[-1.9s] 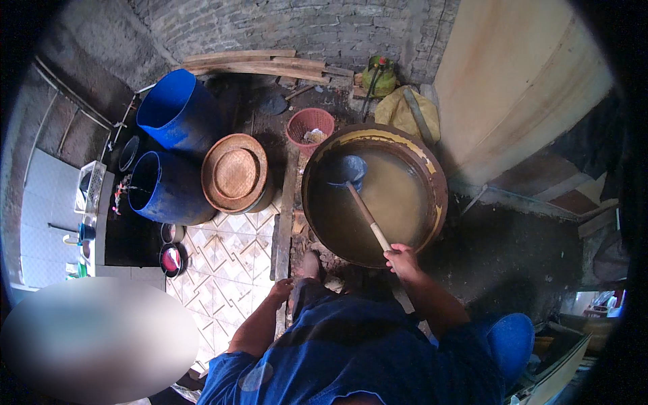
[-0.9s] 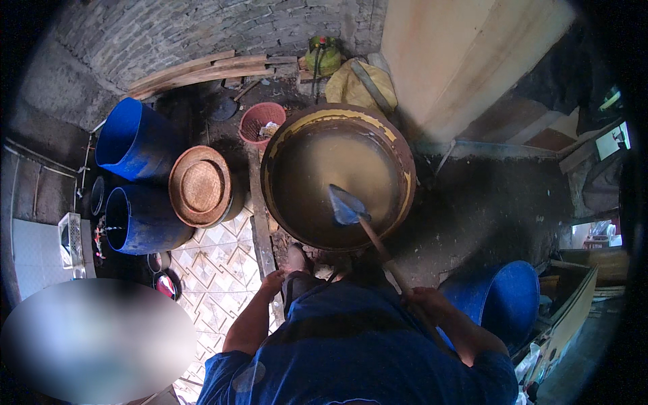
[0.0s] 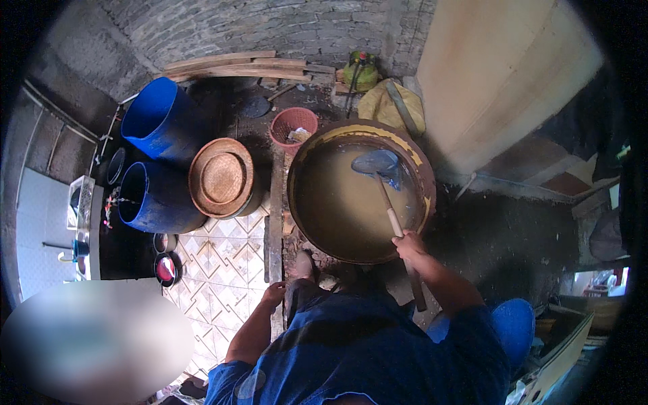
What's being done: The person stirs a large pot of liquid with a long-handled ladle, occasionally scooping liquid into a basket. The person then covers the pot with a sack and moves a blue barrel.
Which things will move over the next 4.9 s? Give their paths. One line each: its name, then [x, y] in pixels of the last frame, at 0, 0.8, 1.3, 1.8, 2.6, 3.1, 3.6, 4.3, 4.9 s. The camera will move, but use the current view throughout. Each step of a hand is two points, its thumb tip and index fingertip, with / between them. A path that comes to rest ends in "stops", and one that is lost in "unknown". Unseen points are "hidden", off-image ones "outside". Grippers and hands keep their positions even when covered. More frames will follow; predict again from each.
long-handled blue net ladle: [390, 208] [393, 220] [440, 225] [391, 249] [372, 206] [398, 247] [408, 225] [364, 201] [432, 212]
right hand: [392, 238]/[397, 238] [455, 258]/[454, 245] [488, 241]/[485, 234] [447, 271]/[443, 263] [389, 250]/[389, 249] [417, 298]/[414, 298] [413, 259]/[412, 260] [378, 236]/[382, 232] [476, 245]/[476, 232]

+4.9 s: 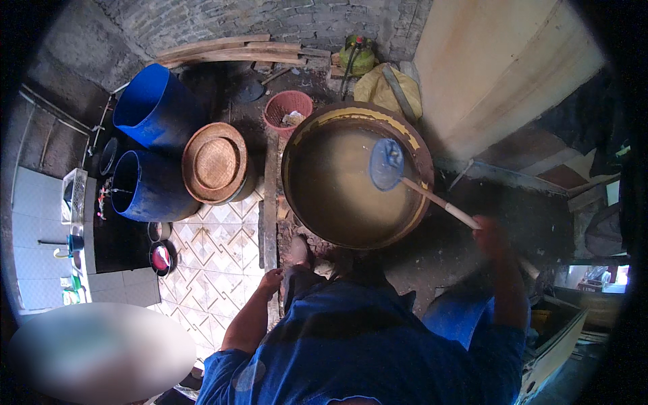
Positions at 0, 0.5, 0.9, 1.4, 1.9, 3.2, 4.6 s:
long-handled blue net ladle: [430, 196] [401, 226] [375, 212] [376, 192] [340, 160] [258, 87] [258, 91]
left hand: [280, 277]/[281, 269] [283, 276]/[284, 269] [280, 279]/[282, 271] [284, 272]/[285, 265] [267, 203]/[269, 198] [224, 53]/[221, 48] [239, 140]/[240, 133]
right hand: [474, 232]/[475, 219] [452, 255]/[449, 246] [422, 255]/[423, 250] [444, 258]/[444, 243] [437, 245]/[438, 225] [293, 173]/[293, 180] [281, 160]/[279, 171]

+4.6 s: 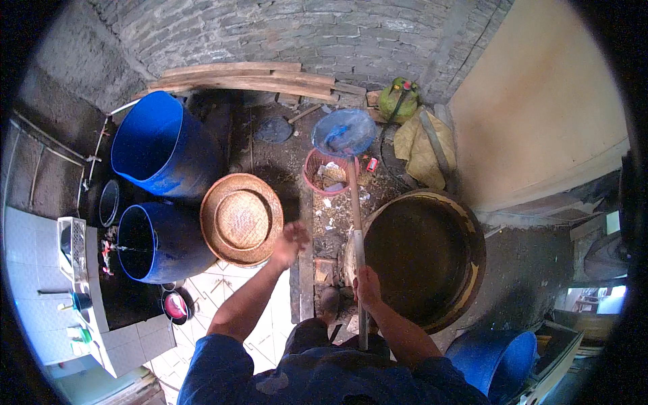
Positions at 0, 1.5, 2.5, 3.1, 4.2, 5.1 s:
long-handled blue net ladle: [355, 200] [260, 193] [280, 155] stops
left hand: [306, 237]/[304, 225] [253, 242]/[237, 226] [326, 320]/[319, 309] outside [581, 346]/[585, 343] [514, 297]/[504, 289]
right hand: [361, 266]/[356, 275] [363, 324]/[365, 316] [412, 365]/[412, 360] [415, 384]/[412, 384] [506, 330]/[503, 331] [520, 271]/[519, 271]

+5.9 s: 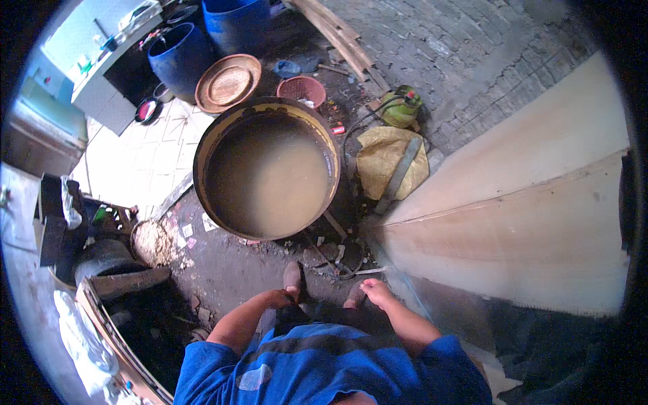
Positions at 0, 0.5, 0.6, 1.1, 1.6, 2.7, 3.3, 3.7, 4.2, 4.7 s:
blue-grey wooden plank: [400, 174] [400, 174] [400, 174] [400, 174] [400, 174] [393, 174] [384, 163] [335, 181] [297, 192] [294, 177]
right hand: [360, 286]/[363, 284] [358, 241]/[357, 244] [359, 234]/[358, 237] [367, 215]/[365, 218] [374, 210]/[372, 210] [370, 200]/[371, 201] [360, 192]/[359, 190] [307, 235]/[306, 231] [242, 261]/[243, 259] [251, 287]/[244, 282]

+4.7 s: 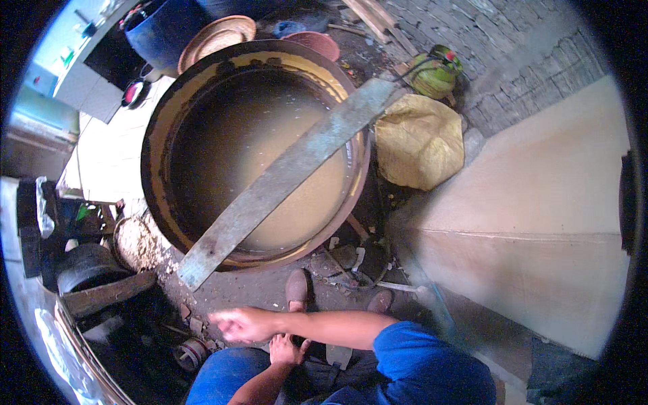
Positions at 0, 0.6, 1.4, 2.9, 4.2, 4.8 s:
yellow woven sack: [419, 141] [419, 141] [417, 142] hidden [68, 131] [77, 91]
left hand: [308, 343]/[290, 327] [314, 332]/[293, 309] [314, 317]/[296, 294] [221, 317]/[220, 284] [110, 179]/[118, 172] [58, 144]/[64, 139]
right hand: [228, 335]/[219, 324] [382, 209]/[382, 208] [398, 175]/[399, 174] unknown

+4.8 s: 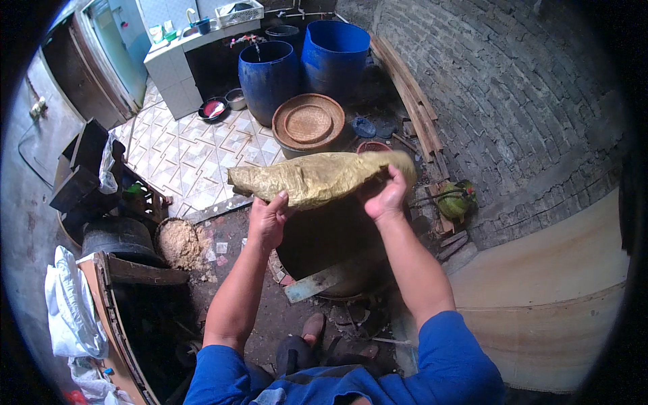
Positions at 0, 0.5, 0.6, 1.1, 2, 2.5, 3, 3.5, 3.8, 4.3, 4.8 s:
yellow woven sack: [319, 177] [347, 207] [353, 220] [350, 230] [367, 251] stops
left hand: [286, 193]/[280, 187] [315, 273]/[303, 266] [318, 284]/[306, 279] [320, 308]/[313, 308] [331, 358]/[323, 346] stops
right hand: [394, 164]/[375, 157] [401, 248]/[398, 242] [399, 261]/[396, 258] [400, 274]/[404, 278] [362, 342]/[364, 344] [352, 332]/[356, 336] [352, 333]/[359, 337] [349, 334]/[356, 336] stops

